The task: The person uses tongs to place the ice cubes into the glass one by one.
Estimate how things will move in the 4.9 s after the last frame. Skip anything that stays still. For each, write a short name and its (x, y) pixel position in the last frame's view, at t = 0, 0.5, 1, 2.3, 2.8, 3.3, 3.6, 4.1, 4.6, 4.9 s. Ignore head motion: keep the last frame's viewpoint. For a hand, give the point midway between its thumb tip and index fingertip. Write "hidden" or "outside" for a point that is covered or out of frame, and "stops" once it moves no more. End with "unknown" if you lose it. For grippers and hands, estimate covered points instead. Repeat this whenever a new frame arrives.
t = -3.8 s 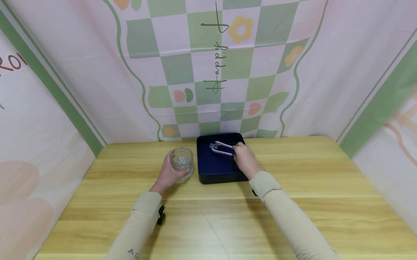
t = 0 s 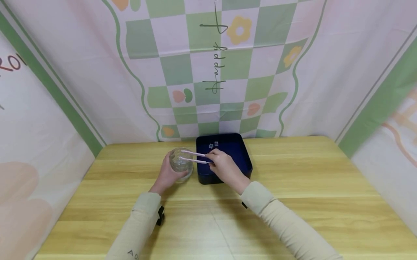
pink tongs: (196, 157) (196, 156) (203, 147) (223, 146) (223, 146) (221, 148) (221, 148) (223, 148) (222, 143) (220, 145)
clear ice cube: (216, 144) (216, 144) (216, 144) (216, 144) (216, 144) (214, 144) (213, 144) (214, 145) (212, 138) (208, 139)
right hand: (216, 161) (215, 159) (221, 152) (242, 152) (241, 153) (239, 153) (238, 153) (240, 153) (241, 148) (239, 149)

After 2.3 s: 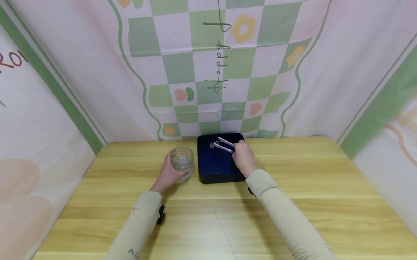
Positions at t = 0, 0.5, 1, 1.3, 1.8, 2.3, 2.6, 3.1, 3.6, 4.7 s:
pink tongs: (225, 146) (224, 146) (222, 148) (222, 147) (224, 148) (224, 143) (222, 144) (211, 147) (199, 156) (207, 148)
clear ice cube: (218, 143) (218, 143) (215, 143) (214, 144) (216, 144) (213, 138) (209, 139) (197, 142) (184, 152) hidden
right hand: (243, 152) (243, 153) (240, 153) (240, 153) (242, 153) (242, 148) (241, 149) (231, 152) (220, 160) (225, 152)

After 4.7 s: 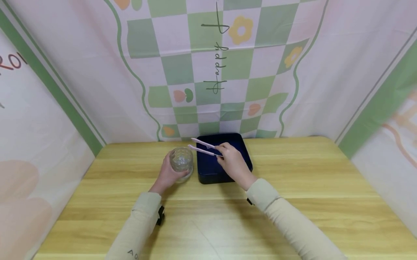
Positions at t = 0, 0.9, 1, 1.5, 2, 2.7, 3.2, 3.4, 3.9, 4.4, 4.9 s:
pink tongs: (206, 148) (217, 148) (217, 148) (216, 148) (216, 149) (217, 148) (222, 147) (223, 146) (219, 145) (204, 149) (196, 155)
clear ice cube: (208, 146) (208, 146) (208, 146) (208, 145) (208, 146) (208, 145) (211, 143) (211, 143) (206, 140) (188, 145) (182, 152)
right hand: (224, 152) (234, 153) (234, 153) (233, 155) (234, 156) (236, 154) (241, 151) (243, 150) (239, 149) (224, 154) (216, 159)

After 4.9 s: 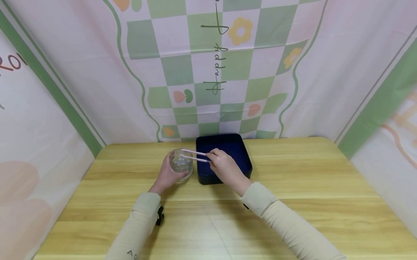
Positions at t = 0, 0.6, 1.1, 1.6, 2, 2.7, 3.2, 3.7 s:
pink tongs: (196, 155) (200, 153) (208, 148) (221, 142) (238, 137) (266, 147) (271, 152) (273, 155)
left hand: (189, 161) (189, 162) (190, 162) (190, 162) (189, 162) (186, 163) (183, 161) (181, 157)
right hand: (216, 159) (220, 156) (227, 151) (239, 147) (256, 143) (283, 154) (288, 161) (289, 165)

